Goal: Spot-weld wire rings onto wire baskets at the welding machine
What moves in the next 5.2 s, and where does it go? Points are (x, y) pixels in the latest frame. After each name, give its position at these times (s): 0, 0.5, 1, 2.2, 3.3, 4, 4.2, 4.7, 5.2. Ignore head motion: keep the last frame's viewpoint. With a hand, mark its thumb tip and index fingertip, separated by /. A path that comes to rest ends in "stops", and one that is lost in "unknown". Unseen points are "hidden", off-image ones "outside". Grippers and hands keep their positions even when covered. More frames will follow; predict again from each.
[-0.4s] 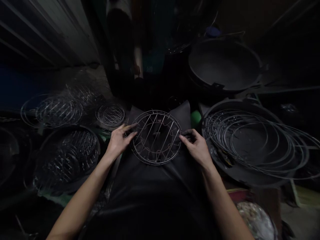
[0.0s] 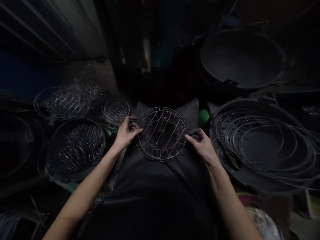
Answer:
round wire basket: (162, 134) (161, 134) (163, 135) (162, 135) (162, 133) (151, 125) (156, 121) (163, 108) (167, 100)
thin wire ring: (162, 135) (161, 135) (162, 136) (160, 136) (162, 134) (150, 126) (154, 123) (162, 110) (164, 104)
left hand: (143, 128)/(137, 120) (142, 129)/(137, 120) (142, 130)/(134, 117) (140, 132)/(134, 111) (140, 129)/(130, 107) (127, 126)/(112, 104) (127, 122)/(111, 99) (132, 104)/(117, 81) (136, 89)/(121, 72)
right hand: (185, 134)/(190, 134) (184, 135)/(190, 133) (183, 135)/(191, 131) (183, 136)/(192, 126) (187, 137)/(191, 127) (179, 123)/(185, 111) (180, 119)/(189, 108) (192, 104)/(202, 93) (195, 90)/(203, 84)

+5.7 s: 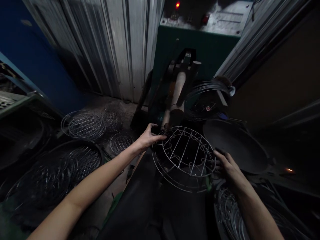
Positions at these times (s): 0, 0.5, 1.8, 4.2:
left hand: (166, 137)/(158, 127) (166, 138)/(160, 125) (168, 139)/(164, 129) (168, 139)/(165, 130)
right hand: (211, 150)/(213, 148) (210, 150)/(211, 146) (209, 145)/(211, 140) (213, 145)/(212, 142)

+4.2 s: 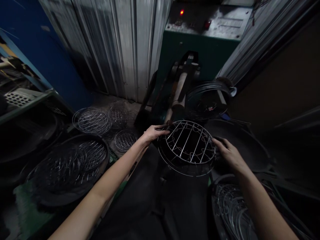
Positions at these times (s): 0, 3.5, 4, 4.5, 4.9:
round wire basket: (189, 145) (182, 147) stops
thin wire ring: (186, 149) (180, 151) stops
right hand: (212, 140)/(212, 138) (205, 149)/(207, 148) (204, 151)/(205, 149) stops

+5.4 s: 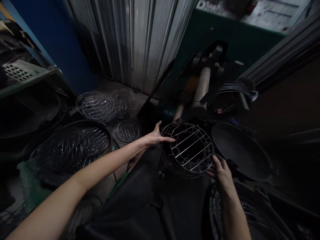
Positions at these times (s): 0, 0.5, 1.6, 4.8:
round wire basket: (189, 149) (187, 150) (184, 171) (189, 147)
thin wire ring: (186, 151) (184, 151) (182, 166) (186, 150)
left hand: (176, 140)/(159, 122) (174, 141)/(154, 122) (161, 174)/(150, 140) (171, 134)/(156, 121)
right hand: (211, 156)/(212, 154) (207, 158)/(210, 155) (194, 195)/(212, 187) (211, 159)/(218, 153)

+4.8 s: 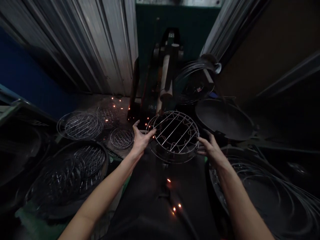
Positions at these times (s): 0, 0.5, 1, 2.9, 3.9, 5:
round wire basket: (175, 135) (154, 150) (148, 143) (150, 135) (148, 135) (146, 135)
thin wire ring: (174, 139) (154, 151) (148, 145) (150, 138) (148, 137) (146, 137)
left hand: (155, 129)/(139, 121) (132, 151)/(117, 141) (126, 150)/(110, 143) (134, 144)/(122, 144) (132, 143)/(118, 142) (130, 141)/(116, 141)
right hand: (197, 139)/(203, 131) (176, 149)/(188, 137) (169, 139)/(178, 126) (165, 120)/(165, 118) (165, 123)/(165, 120) (162, 121)/(165, 118)

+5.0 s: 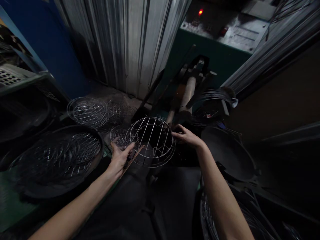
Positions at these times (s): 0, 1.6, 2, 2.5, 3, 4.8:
round wire basket: (151, 141) (141, 165) (142, 177) (147, 174) (156, 203) (79, 111)
thin wire ring: (150, 143) (139, 167) (140, 177) (147, 167) (157, 194) (79, 110)
left hand: (134, 142)/(121, 137) (124, 162)/(110, 154) (111, 165)/(113, 164) (126, 153)/(128, 157) (156, 191)/(157, 184) (75, 101)/(76, 98)
right hand: (171, 133)/(173, 131) (160, 161)/(169, 149) (158, 185)/(171, 176) (171, 189)/(180, 174) (163, 190)/(163, 186) unknown

